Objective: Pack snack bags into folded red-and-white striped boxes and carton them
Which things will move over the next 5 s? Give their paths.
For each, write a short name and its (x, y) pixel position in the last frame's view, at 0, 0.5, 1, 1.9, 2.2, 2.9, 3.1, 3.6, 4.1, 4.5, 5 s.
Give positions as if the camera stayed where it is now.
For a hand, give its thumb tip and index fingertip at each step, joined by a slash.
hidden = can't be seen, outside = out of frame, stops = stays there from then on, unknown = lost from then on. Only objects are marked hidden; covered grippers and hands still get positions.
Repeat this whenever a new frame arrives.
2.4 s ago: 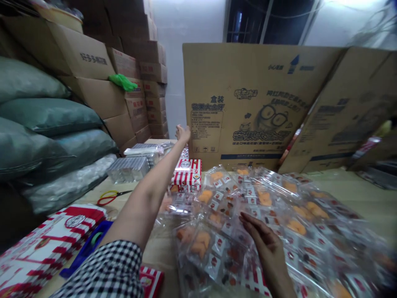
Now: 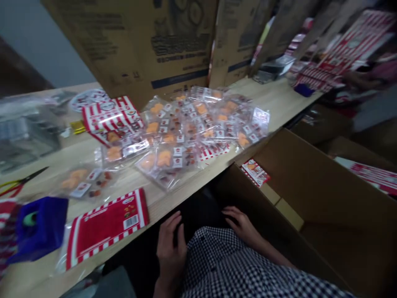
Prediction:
red-and-white striped box: (108, 227) (108, 227) (108, 227) (108, 227) (108, 227) (136, 219) (138, 219) (125, 234) (134, 226) (157, 219) (145, 209)
clear snack bag: (86, 182) (86, 182) (86, 182) (86, 182) (86, 182) (87, 182) (84, 185) (76, 194) (87, 189) stops
left hand: (181, 229)/(182, 219) (200, 221)/(202, 214) (196, 218)/(198, 213) (208, 221)/(212, 215) (131, 255)/(131, 241) (110, 186)/(99, 178) (86, 199)/(87, 185) (66, 229)/(66, 205) (63, 278)/(70, 256) (141, 248)/(133, 223) (123, 224)/(129, 211)

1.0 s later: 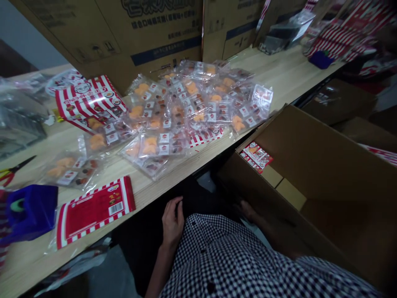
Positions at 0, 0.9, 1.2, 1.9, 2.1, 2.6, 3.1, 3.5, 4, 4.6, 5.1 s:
red-and-white striped box: (95, 212) (95, 212) (95, 212) (118, 206) (119, 207) (93, 227) (110, 216) (124, 213) (108, 204) (86, 213) (85, 216)
clear snack bag: (70, 171) (70, 171) (70, 171) (71, 170) (66, 173) (50, 184) (68, 178) stops
left hand: (181, 205)/(183, 200) (190, 208)/(195, 203) (101, 243)/(101, 230) (93, 175)/(80, 166) (65, 188)/(66, 174) (37, 219)/(31, 197) (37, 262)/(44, 243) (107, 239)/(95, 216) (79, 218)/(92, 203) (50, 224)/(63, 218) (40, 227)/(51, 205)
right hand: (230, 197)/(230, 195) (270, 197)/(272, 198) (204, 190)/(202, 176) (135, 217)/(115, 194) (136, 221)/(115, 194) (88, 209)/(89, 198) (125, 230)/(92, 205) (144, 222)/(123, 190) (130, 188)/(138, 157) (104, 186)/(110, 190) (97, 191)/(96, 184)

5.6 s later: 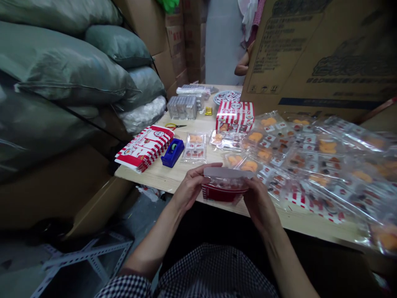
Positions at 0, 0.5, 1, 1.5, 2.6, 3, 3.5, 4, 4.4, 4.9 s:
red-and-white striped box: (224, 188) (225, 240) (222, 261) (220, 252) (217, 252) (219, 252) (221, 252) (226, 253) (228, 249) (237, 240)
blue tape dispenser: (173, 152) (173, 152) (173, 152) (173, 152) (173, 152) (173, 152) (173, 152) (173, 152) (173, 152) (177, 165)
left hand: (210, 183)/(219, 166) (214, 197)/(219, 186) (207, 220)/(215, 217) (213, 219)/(220, 215) (210, 216)/(216, 215) (206, 226)/(214, 214) (210, 224)/(219, 215) (215, 220)/(220, 215) (182, 172)/(170, 162) (170, 171)/(167, 172)
right hand: (243, 181)/(241, 181) (244, 203)/(237, 197) (237, 229)/(230, 225) (232, 222)/(222, 214) (225, 219)/(215, 212) (230, 228)/(219, 212) (236, 227)/(226, 216) (241, 225)/(232, 220) (236, 226)/(228, 219) (251, 226)/(245, 217)

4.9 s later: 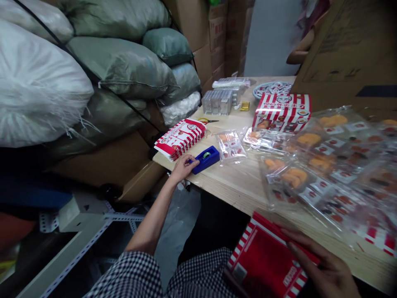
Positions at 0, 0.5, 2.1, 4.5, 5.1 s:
red-and-white striped box: (268, 259) (262, 249) (258, 233) hidden hidden
left hand: (199, 164)/(196, 164) (192, 164)/(190, 167) (258, 215)/(263, 207) (255, 224)/(269, 216) (179, 149)/(175, 148)
right hand: (292, 249)/(283, 235) (287, 236)/(282, 223) (300, 217)/(297, 198) unknown

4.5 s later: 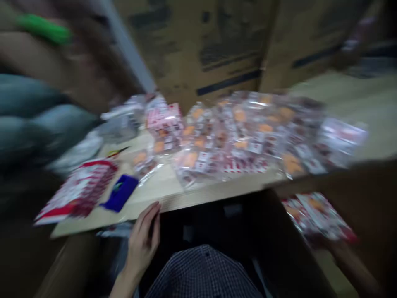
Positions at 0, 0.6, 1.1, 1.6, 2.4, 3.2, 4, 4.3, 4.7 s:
red-and-white striped box: hidden (67, 191) (5, 184) (163, 210) (167, 223) (163, 236) (162, 236) (161, 249) (160, 249)
left hand: (156, 220)/(158, 207) (73, 205)/(69, 207) outside/(17, 220) (148, 218)/(147, 203) (156, 221)/(162, 208) (149, 224)/(146, 207) (144, 211)/(151, 210) (148, 218)/(154, 221) (149, 217)/(150, 203)

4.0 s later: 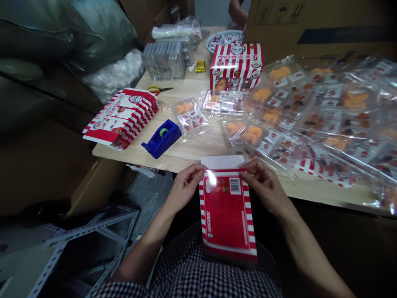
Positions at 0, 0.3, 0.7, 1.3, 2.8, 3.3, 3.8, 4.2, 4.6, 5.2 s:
red-and-white striped box: (227, 212) (219, 222) (220, 222) (221, 223) (224, 227) (225, 227) (223, 232) (221, 227) (220, 227) (229, 207)
left hand: (204, 173)/(208, 175) (204, 182)/(208, 187) (206, 181)/(204, 165) (211, 181)/(216, 173) (213, 190)/(223, 189) (213, 197)/(223, 186) (209, 204)/(212, 187) (207, 198)/(212, 182) (207, 197)/(214, 186) (202, 206)/(218, 195)
right hand: (242, 176)/(244, 174) (238, 186)/(241, 190) (240, 184)/(247, 164) (234, 182)/(226, 174) (238, 193)/(226, 186) (239, 199)/(227, 186) (239, 205)/(227, 192) (233, 199)/(224, 186) (226, 196)/(221, 185) (247, 195)/(239, 180)

